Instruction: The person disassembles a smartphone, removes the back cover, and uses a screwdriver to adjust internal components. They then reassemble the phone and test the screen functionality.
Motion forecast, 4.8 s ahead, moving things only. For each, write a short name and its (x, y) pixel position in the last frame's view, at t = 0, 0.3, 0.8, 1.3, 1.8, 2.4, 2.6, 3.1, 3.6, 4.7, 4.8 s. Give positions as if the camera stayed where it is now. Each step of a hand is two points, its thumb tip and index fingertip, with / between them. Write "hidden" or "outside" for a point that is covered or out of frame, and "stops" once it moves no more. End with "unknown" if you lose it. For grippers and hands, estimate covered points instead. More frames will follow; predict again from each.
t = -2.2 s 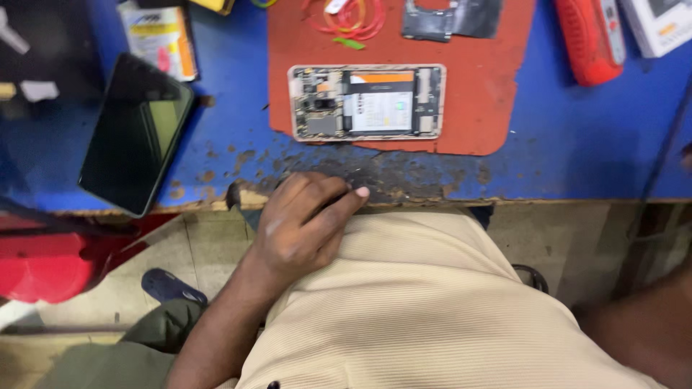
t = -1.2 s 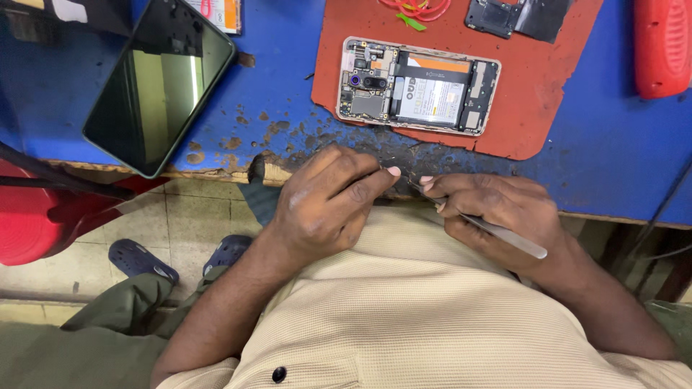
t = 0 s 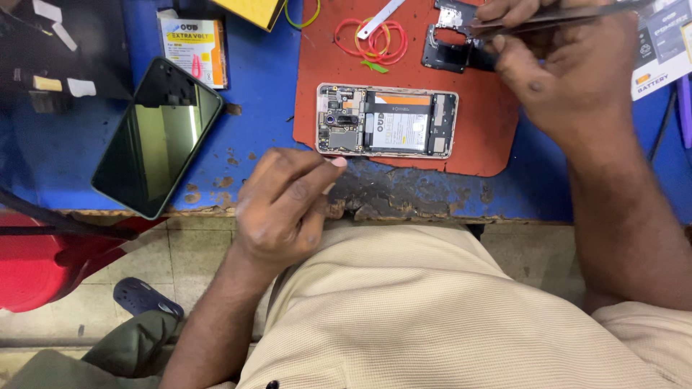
smartphone with open back: (386, 121) (386, 121) (386, 121) (384, 119) (397, 70) outside outside outside (437, 4) outside outside
metal tweezers: (557, 15) (622, 51) (576, 119) stops
left hand: (317, 180)/(335, 159) (313, 155)/(317, 124) (344, 179)/(335, 78) (351, 160)/(336, 80) (375, 97)/(364, 32) outside outside outside outside outside outside
right hand: (515, 41)/(521, 37) (568, 89)/(582, 66) (488, 153)/(503, 118) (410, 153)/(394, 111) (427, 114)/(422, 84) (459, 78)/outside (495, 69)/outside (493, 118)/outside (493, 121)/outside (427, 102)/(410, 57) (431, 105)/(411, 60)

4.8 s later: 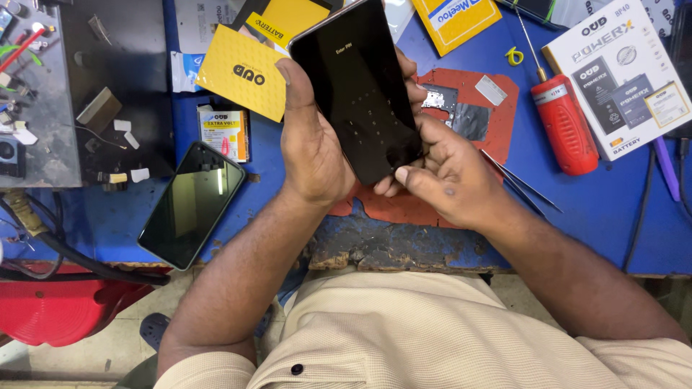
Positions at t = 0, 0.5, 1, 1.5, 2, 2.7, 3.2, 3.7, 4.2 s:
smartphone with open back: (356, 91) (343, 84) (330, 82) (320, 75) (323, 79) (326, 80) (329, 81) (329, 80) (327, 63)
red electric screwdriver: (564, 124) (558, 94) (548, 153) (492, 185) (507, 178) (507, 183) (509, 182) (509, 183) (553, 171)
left hand: (274, 70)/(386, 64) (259, 59)/(373, 55) (239, 47)/(347, 39) (227, 46)/(333, 27) (231, 42)/(338, 31) unknown
right hand: (401, 171)/(384, 135) (484, 130)/(495, 92) (515, 162)/(545, 131) (477, 188)/(482, 162) (492, 182)/(505, 154) (492, 186)/(505, 158) (497, 188)/(511, 159) (496, 188)/(510, 160) (538, 176)/(574, 141)

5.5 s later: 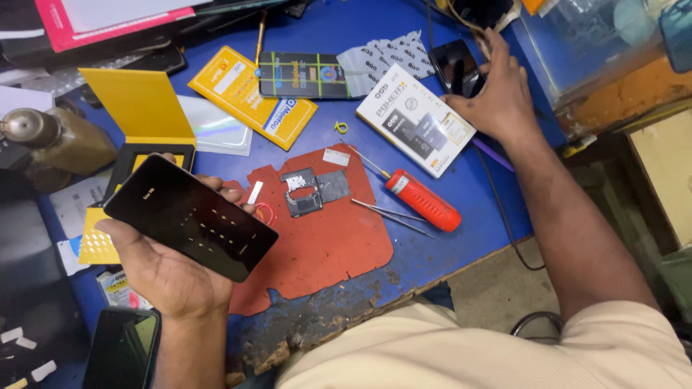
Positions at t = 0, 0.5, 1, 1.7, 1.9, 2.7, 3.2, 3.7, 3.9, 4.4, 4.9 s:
black smartphone with charging cable: (458, 73) (462, 76) (488, 68) (486, 69) (486, 68) (441, 71) (457, 74) stops
left hand: (97, 227)/(170, 171) (88, 227)/(164, 170) (92, 225)/(167, 169) (88, 224)/(172, 173) (88, 222)/(169, 170) (84, 220)/(165, 167) (87, 227)/(165, 170) (92, 232)/(174, 185) (92, 230)/(173, 178) (96, 235)/(176, 179) (95, 237)/(177, 185)
right hand: (447, 103)/(496, 29) (450, 103)/(504, 23) (469, 106)/(535, 33) (466, 104)/(532, 35) (464, 103)/(533, 36) (427, 98)/(470, 22) (469, 154)/(480, 145) (363, 282)/(359, 275) (361, 284)/(356, 276) (360, 286)/(353, 277) (358, 288)/(351, 280)

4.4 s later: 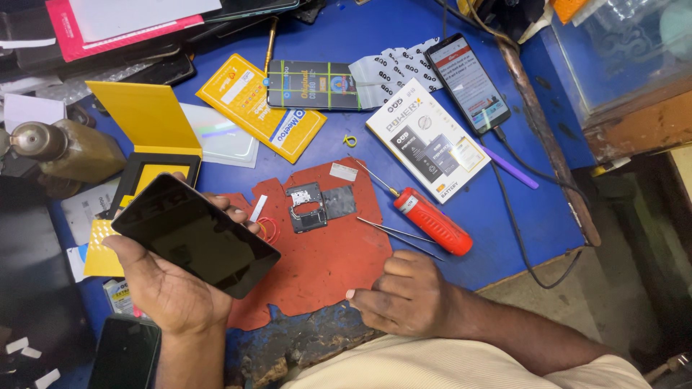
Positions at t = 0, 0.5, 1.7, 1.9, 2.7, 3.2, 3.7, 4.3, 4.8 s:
smartphone with open back: (196, 236) (195, 238) (195, 241) (195, 242) (197, 243) (214, 241) stops
left hand: (102, 243)/(182, 189) (101, 245)/(183, 195) (100, 249)/(181, 193) (102, 251)/(179, 191) (103, 249)/(185, 202) (128, 245)/(210, 199) (139, 238)/(221, 199) stops
right hand: (362, 300)/(355, 292) (360, 302)/(353, 295) (359, 307)/(352, 296) (359, 309)/(352, 298) (358, 309)/(351, 298) (359, 295)/(351, 295) (347, 273)/(345, 269) (284, 255)/(272, 243) (290, 259)/(280, 246)

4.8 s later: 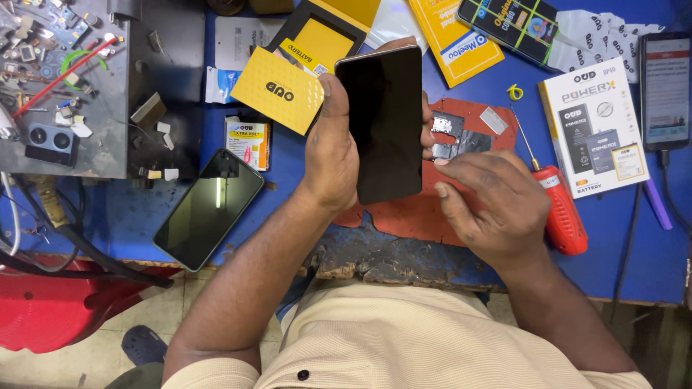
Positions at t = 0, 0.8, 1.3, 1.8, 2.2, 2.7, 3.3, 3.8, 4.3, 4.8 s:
smartphone with open back: (383, 124) (410, 132) (435, 129) (400, 152) (396, 157) (394, 156) (394, 158) (393, 161) (394, 161) (400, 157)
left hand: (319, 80)/(408, 79) (359, 97)/(396, 45) (409, 112)/(413, 55) (321, 75)/(421, 72) (321, 79)/(412, 53) (324, 76)/(413, 51) (326, 76)/(413, 54) (326, 78)/(414, 56) (328, 78)/(416, 57) (332, 73)/(430, 69)
right hand: (439, 181)/(447, 165) (437, 181)/(455, 166) (455, 165)/(459, 141) (438, 190)/(425, 157) (428, 200)/(414, 162) (425, 205)/(410, 159) (422, 210)/(408, 162) (421, 215)/(406, 162) (421, 215)/(406, 164) (423, 214)/(413, 164)

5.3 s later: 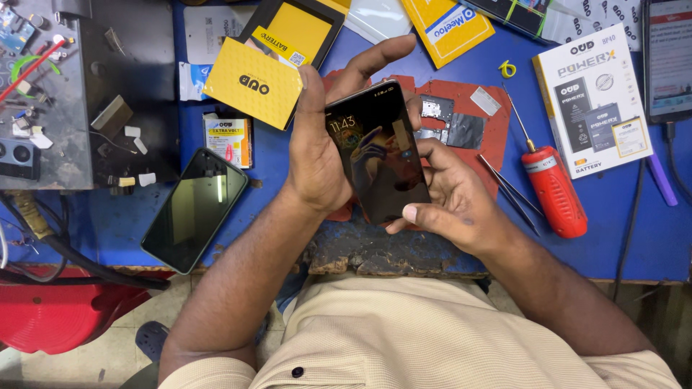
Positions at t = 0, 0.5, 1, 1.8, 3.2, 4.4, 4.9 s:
left hand: (295, 68)/(404, 54) (289, 71)/(402, 55) (286, 75)/(404, 60) (298, 71)/(384, 37) stops

